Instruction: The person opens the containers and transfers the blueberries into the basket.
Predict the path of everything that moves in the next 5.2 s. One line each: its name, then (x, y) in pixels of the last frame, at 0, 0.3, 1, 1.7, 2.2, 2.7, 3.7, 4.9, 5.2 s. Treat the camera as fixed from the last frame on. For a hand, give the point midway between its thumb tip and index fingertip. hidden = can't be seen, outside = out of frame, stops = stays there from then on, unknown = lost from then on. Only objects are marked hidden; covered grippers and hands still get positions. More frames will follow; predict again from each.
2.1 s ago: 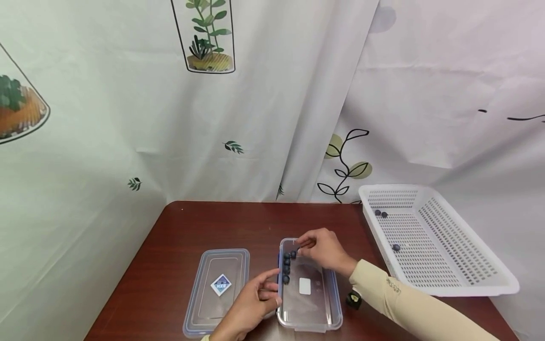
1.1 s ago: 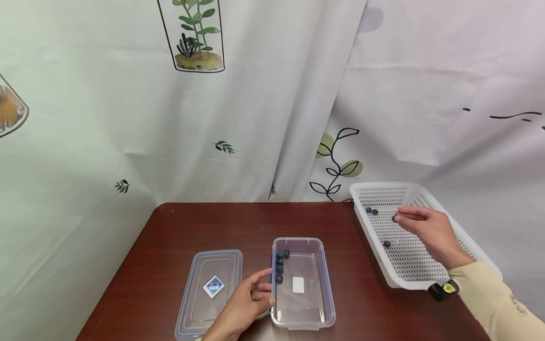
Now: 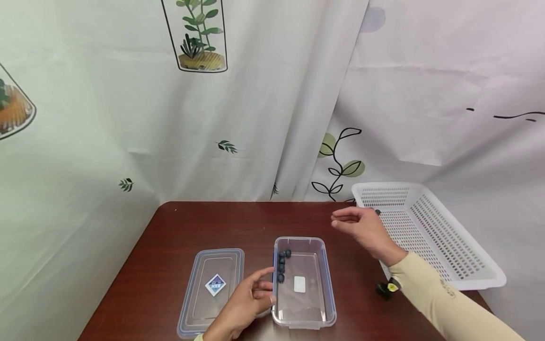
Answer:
blueberry: (288, 253) (288, 253) (288, 253) (284, 255) (284, 256) (284, 256) (361, 220) hidden hidden
right hand: (331, 222) (303, 232) (285, 249) (283, 257) (282, 260) (281, 252) (360, 218) (386, 230) (354, 234)

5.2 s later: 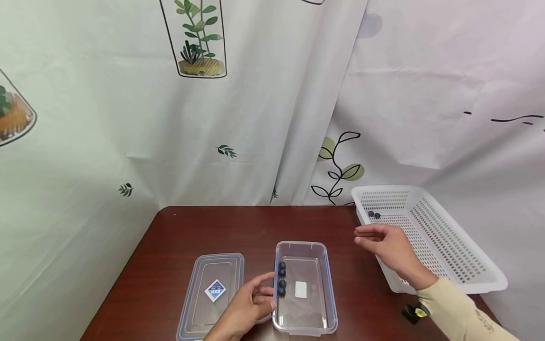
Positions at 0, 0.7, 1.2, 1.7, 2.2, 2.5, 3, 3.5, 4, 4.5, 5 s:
blueberry: (282, 292) (282, 292) (282, 292) (280, 295) (279, 296) (280, 297) (285, 273) (331, 243) (384, 239) (402, 245) (401, 258)
right hand: (354, 237) (291, 273) (278, 290) (279, 300) (279, 303) (278, 301) (286, 277) (328, 246) (383, 240) (402, 246) (393, 240)

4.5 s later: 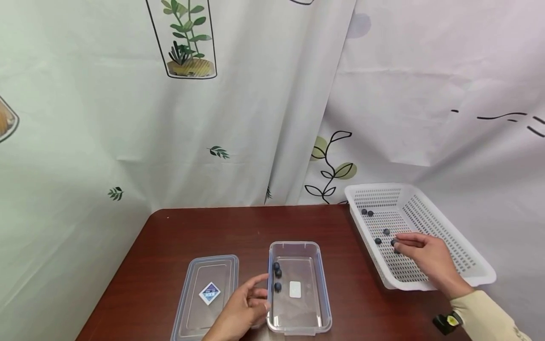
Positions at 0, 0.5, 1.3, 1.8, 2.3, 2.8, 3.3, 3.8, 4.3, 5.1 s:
blueberry: (394, 242) (394, 255) stops
blueberry: (278, 287) (278, 287) (278, 287) (278, 287) (278, 287) (278, 287) (275, 289) (276, 284) (294, 255) (374, 230)
right hand: (395, 243) (386, 238) (325, 244) (289, 258) (275, 282) (274, 289) (271, 295) (273, 285) (293, 258) (373, 231)

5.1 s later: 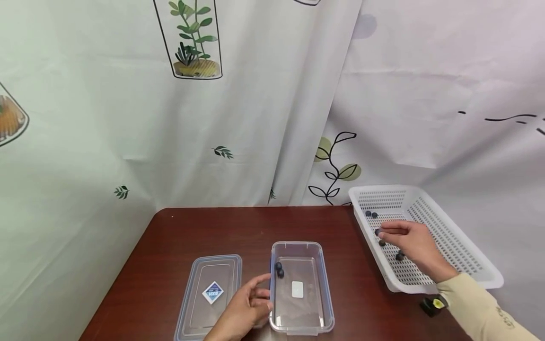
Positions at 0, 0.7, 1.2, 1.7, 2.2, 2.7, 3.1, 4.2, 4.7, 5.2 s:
blueberry: (378, 232) (399, 241) hidden hidden hidden hidden hidden hidden hidden hidden
right hand: (378, 233) (397, 238) (364, 233) (312, 239) (277, 259) (275, 264) (281, 267) (273, 271) stops

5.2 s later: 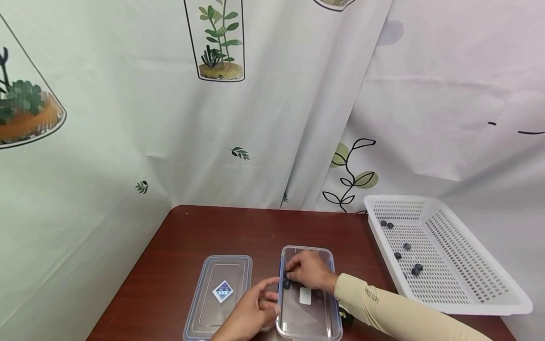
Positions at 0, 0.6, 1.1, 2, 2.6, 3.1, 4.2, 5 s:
blueberry: (288, 275) (287, 280) (285, 283) (328, 242) (404, 246) (420, 259) hidden hidden
right hand: (283, 278) (282, 281) (282, 286) (326, 245) (404, 248) (425, 255) (323, 268) (289, 290)

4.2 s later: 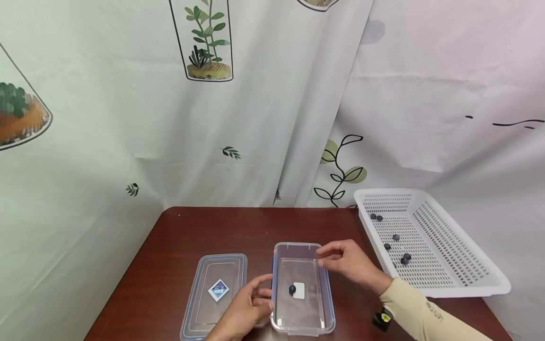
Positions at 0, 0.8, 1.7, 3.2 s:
blueberry: (292, 289) (292, 289) (289, 293) (391, 228)
right hand: (316, 262) (283, 286) (282, 298) (389, 228)

